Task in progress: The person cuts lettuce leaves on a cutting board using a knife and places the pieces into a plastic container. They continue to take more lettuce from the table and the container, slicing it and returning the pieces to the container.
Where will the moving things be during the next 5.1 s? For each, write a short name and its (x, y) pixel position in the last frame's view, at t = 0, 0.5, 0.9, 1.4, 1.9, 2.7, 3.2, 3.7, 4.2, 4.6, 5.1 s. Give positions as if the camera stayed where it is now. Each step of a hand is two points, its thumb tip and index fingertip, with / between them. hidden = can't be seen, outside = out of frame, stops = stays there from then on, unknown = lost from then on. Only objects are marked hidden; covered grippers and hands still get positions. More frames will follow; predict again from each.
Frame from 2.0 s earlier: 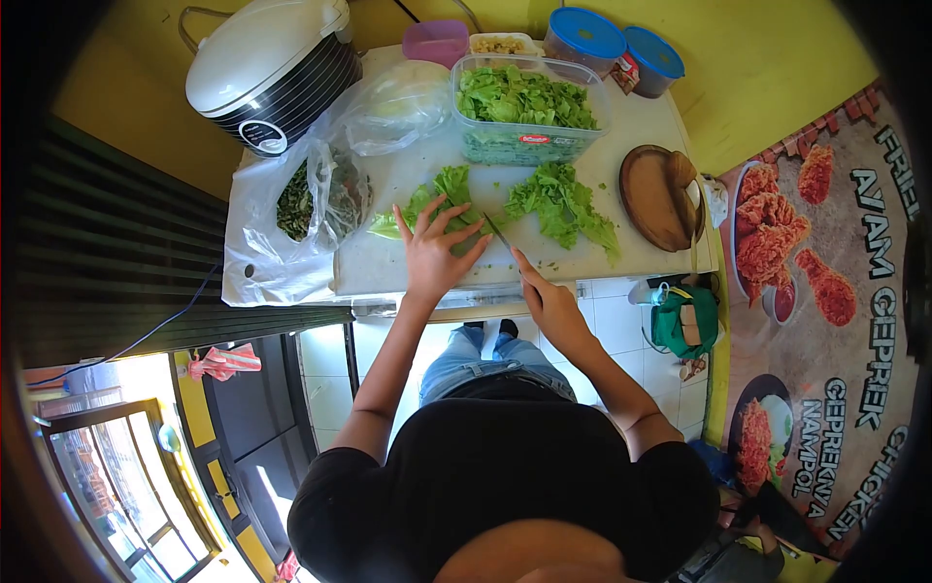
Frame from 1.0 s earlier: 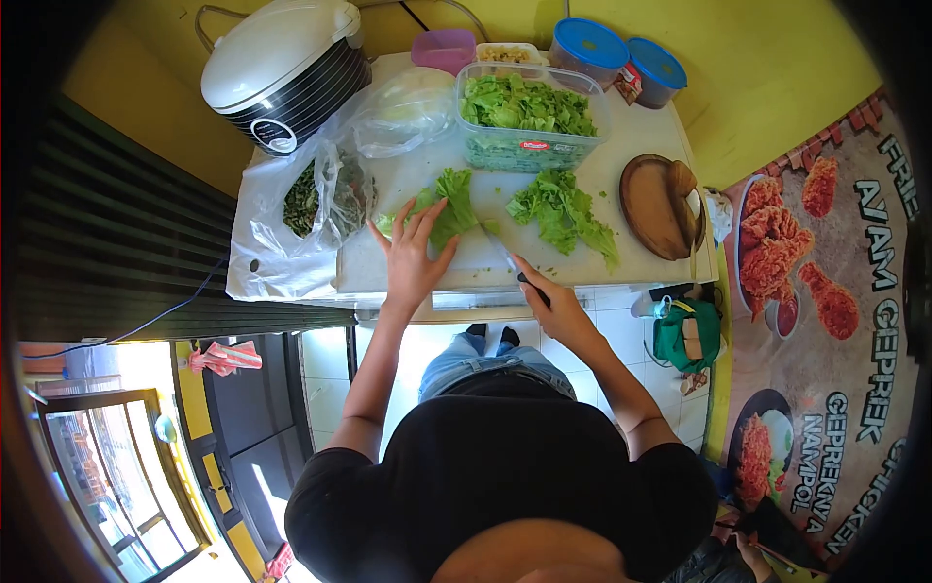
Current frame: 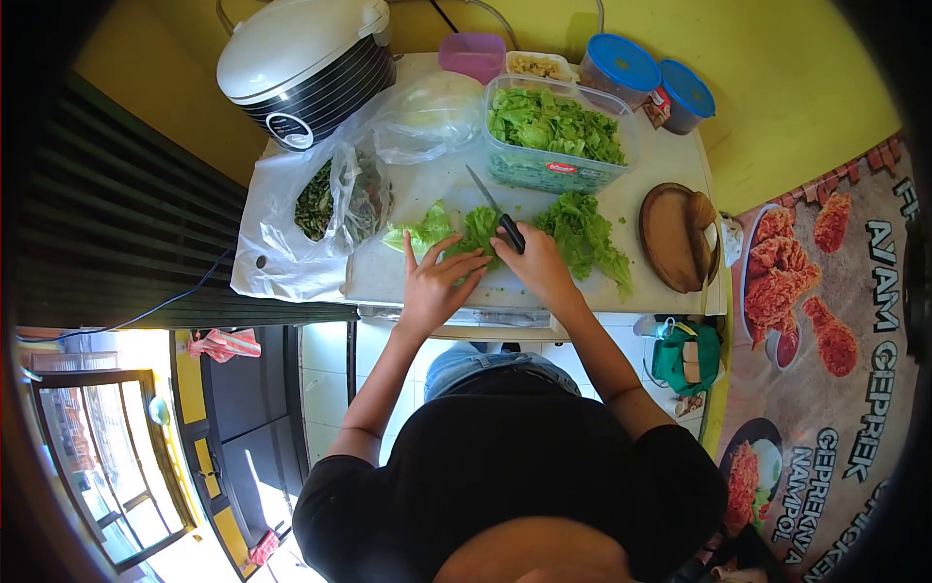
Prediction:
black-handled knife: (497, 208) (514, 203) (512, 252) (524, 265) (508, 249) (518, 279) (545, 294) (552, 290) (537, 275) (534, 274) (542, 271)
green lettuce leaf: (479, 232) (491, 231) (492, 232) (497, 232) (495, 232) (497, 231) (459, 242) (499, 225) (476, 220) (417, 227) (459, 233)
left hand: (480, 271)/(486, 257) (482, 268)/(480, 249) (481, 265)/(480, 243) (480, 267)/(489, 236) (481, 265)/(489, 236) (487, 265)/(488, 236) (469, 265)/(466, 235) (496, 253)/(507, 227) (483, 265)/(481, 220) (451, 246)/(459, 212) (497, 264)/(501, 239)
right hand: (496, 240)/(504, 238) (512, 234)/(520, 225) (521, 287)/(524, 246) (533, 298)/(532, 260) (512, 280)/(515, 240) (528, 330)/(528, 287) (550, 325)/(550, 284) (558, 322)/(558, 285) (544, 304)/(542, 268) stops

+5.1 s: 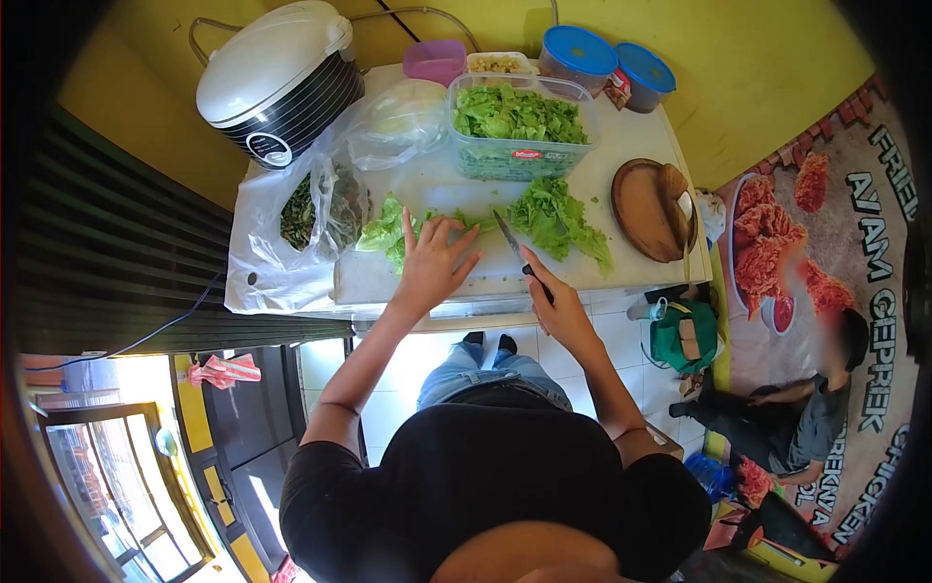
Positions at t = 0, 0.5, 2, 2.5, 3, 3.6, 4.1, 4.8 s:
black-handled knife: (520, 255) (500, 238) (522, 246) (505, 240) (491, 229) (518, 259) (501, 253) (502, 266)
green lettuce leaf: (437, 229) (433, 235) (466, 225) (468, 222) (463, 221) (435, 230) stops
right hand: (529, 283)/(523, 247) (516, 280)/(509, 242) (534, 275)/(526, 236) (519, 266)/(508, 230) (509, 264)/(499, 228) (530, 287)/(522, 250) (514, 283)/(507, 244) (510, 304)/(509, 264)

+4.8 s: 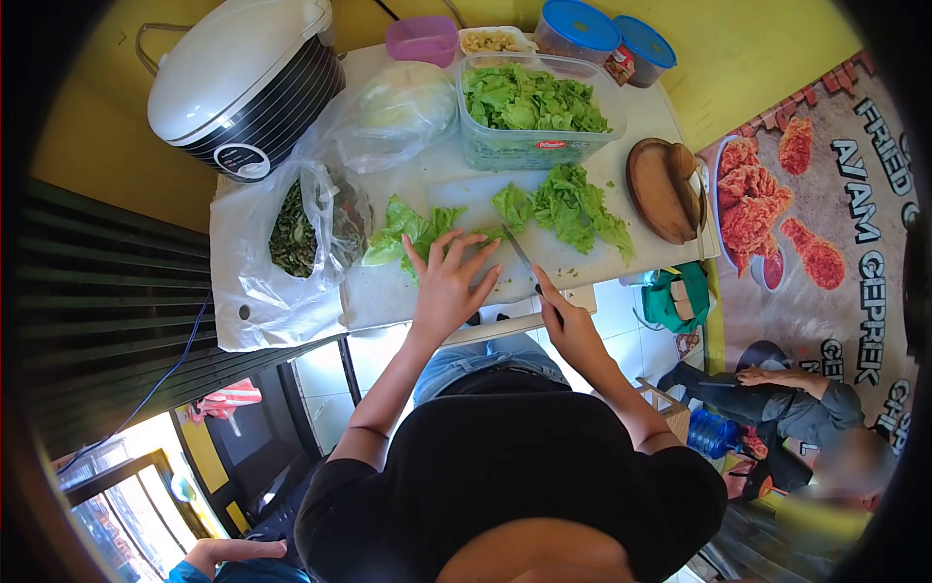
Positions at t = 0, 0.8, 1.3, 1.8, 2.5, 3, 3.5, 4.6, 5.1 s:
black-handled knife: (529, 265) (502, 253) (524, 257) (570, 254) (546, 259) (514, 237) (531, 247) (541, 257) (517, 254)
green lettuce leaf: (451, 229) (445, 234) (455, 232) (471, 229) (468, 222) (448, 232) (450, 232) (459, 230) (448, 229)
left hand: (494, 271)/(495, 246) (483, 264)/(484, 251) (484, 261)/(485, 250) (508, 231)/(512, 218) (475, 240)/(475, 224) (485, 274)/(483, 245) (495, 265)/(492, 240) (491, 264)/(491, 246) (488, 260)/(485, 242)
right hand: (541, 305)/(537, 264) (515, 291)/(512, 246) (535, 292)/(531, 251) (578, 288)/(573, 248) (560, 286)/(549, 251) (529, 256)/(514, 222) (547, 277)/(537, 238) (555, 283)/(544, 249) (538, 280)/(525, 245)

